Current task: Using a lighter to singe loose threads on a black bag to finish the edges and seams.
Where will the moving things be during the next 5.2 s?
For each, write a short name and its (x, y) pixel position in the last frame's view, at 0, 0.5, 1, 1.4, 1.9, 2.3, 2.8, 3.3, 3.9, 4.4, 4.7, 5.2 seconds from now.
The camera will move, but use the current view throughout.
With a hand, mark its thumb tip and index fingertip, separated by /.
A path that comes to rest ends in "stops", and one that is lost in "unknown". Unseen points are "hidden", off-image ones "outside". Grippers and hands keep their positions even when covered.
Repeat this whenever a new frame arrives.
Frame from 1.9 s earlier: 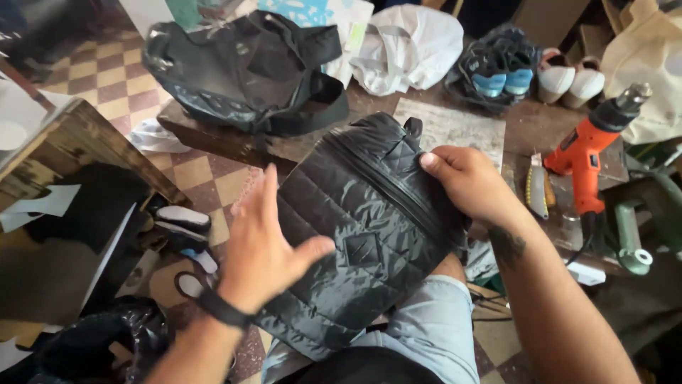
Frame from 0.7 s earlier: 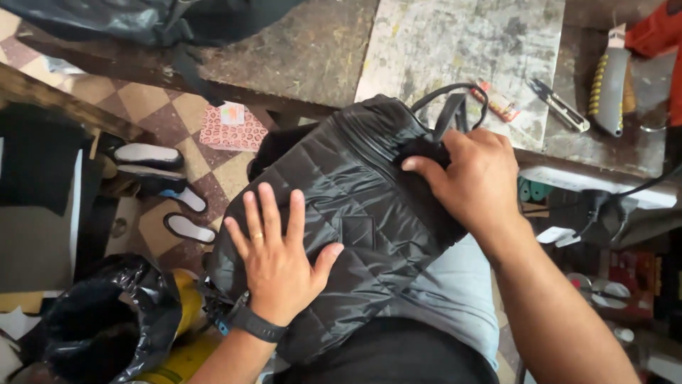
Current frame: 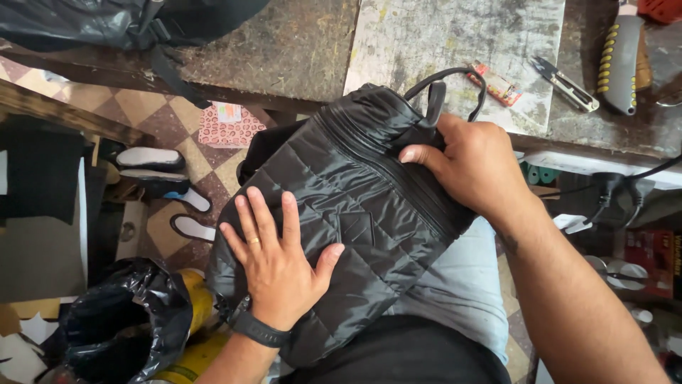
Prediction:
black quilted bag with handles: (346, 224) (348, 208) (350, 223) (348, 243) (367, 279) (349, 265) (304, 228) (278, 213) (286, 205) (277, 202) (275, 201) (279, 208)
left hand: (341, 247)/(286, 193) (312, 85)/(289, 68) (215, 111)/(206, 101) (191, 151)/(187, 134) (318, 163)/(248, 134) (259, 141)/(167, 187) (218, 174)/(179, 209) (212, 179)/(188, 208) (250, 156)/(225, 181) stops
right hand: (403, 157)/(455, 151) (447, 107)/(539, 33) (433, 178)/(441, 148) (439, 185)/(444, 144) (433, 147)/(424, 79) (308, 323)/(321, 233) (298, 302)/(293, 235) (295, 302)/(287, 234) (275, 270)/(277, 202) (276, 273)/(269, 213) (279, 281)/(266, 226) (285, 284)/(271, 229)

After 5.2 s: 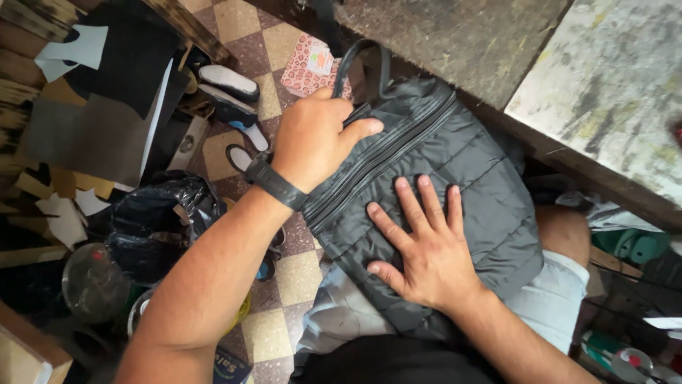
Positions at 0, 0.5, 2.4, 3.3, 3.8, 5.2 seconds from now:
black quilted bag with handles: (429, 205) (408, 215) outside outside outside outside
glossy black backpack: outside outside outside hidden (543, 155) (622, 82)
left hand: (380, 123)/(340, 135) (304, 178)/(311, 157) outside unknown
right hand: (369, 272)/(372, 209) (526, 247)/(527, 227) outside outside outside outside

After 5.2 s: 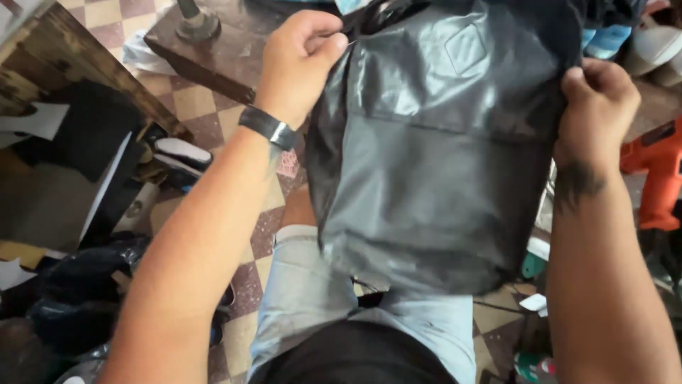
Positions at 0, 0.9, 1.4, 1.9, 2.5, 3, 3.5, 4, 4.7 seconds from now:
glossy black backpack: (442, 139) (445, 141) (439, 137) (432, 134) (408, 149) (412, 149) (416, 151) (421, 139) (421, 133)
left hand: (341, 47)/(338, 33) (328, 231)/(315, 202) (325, 211)/(316, 204) (315, 204)/(326, 186) (370, 231)/(381, 218) (442, 254)/(442, 257) (435, 241)/(444, 251) (444, 261)/(455, 227) (424, 227)/(433, 221)
right hand: (566, 75)/(569, 67) (405, 226)/(398, 215) (396, 217)/(395, 214) (394, 221)/(385, 216) (480, 257)/(475, 252) (463, 268)/(465, 260) (484, 248)/(484, 240) (504, 227)/(505, 221) (476, 220)/(486, 215)

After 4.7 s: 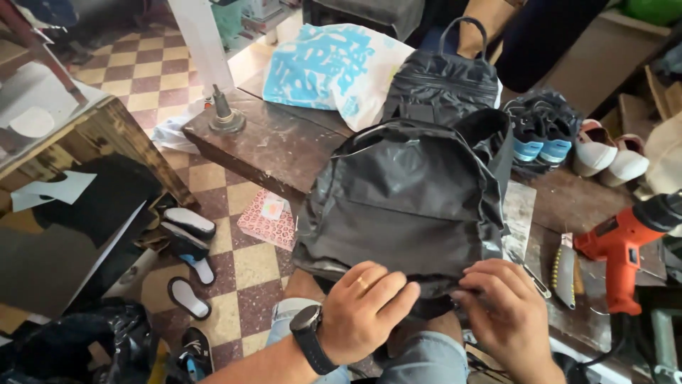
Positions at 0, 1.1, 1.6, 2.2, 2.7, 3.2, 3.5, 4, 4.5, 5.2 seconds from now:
glossy black backpack: (405, 213) (404, 221) (407, 220) (401, 221) (394, 222) (386, 217) (392, 212) (392, 214) (394, 214) (392, 219)
left hand: (408, 291)/(416, 287) (404, 312)/(404, 307) (390, 318)/(387, 321) (400, 322)/(386, 315) (386, 304)/(392, 302) (372, 277)/(374, 282) (372, 275)/(372, 279) (367, 273)/(365, 276) (360, 272)/(362, 274) (349, 288)/(351, 287)
right hand: (456, 290)/(464, 286) (433, 304)/(433, 280) (430, 320)/(433, 311) (428, 299)/(422, 293) (410, 288)/(408, 285) (414, 295)/(409, 289) (417, 313)/(424, 294) (430, 313)/(440, 289) (429, 313)/(437, 284) (426, 310)/(422, 308)

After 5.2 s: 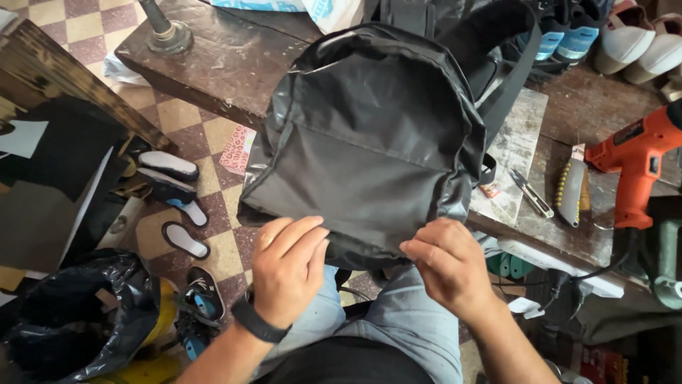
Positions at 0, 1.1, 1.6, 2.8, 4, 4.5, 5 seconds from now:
glossy black backpack: (368, 149) (173, 84) outside outside outside outside outside
left hand: (321, 234)/(325, 232) (16, 157)/(45, 125) outside outside (22, 334)/(14, 363) outside unknown
right hand: (411, 250)/(406, 247) (300, 137)/(301, 39) (101, 101)/(95, 52) (127, 257)/(127, 238) (127, 255)/(139, 260) outside outside

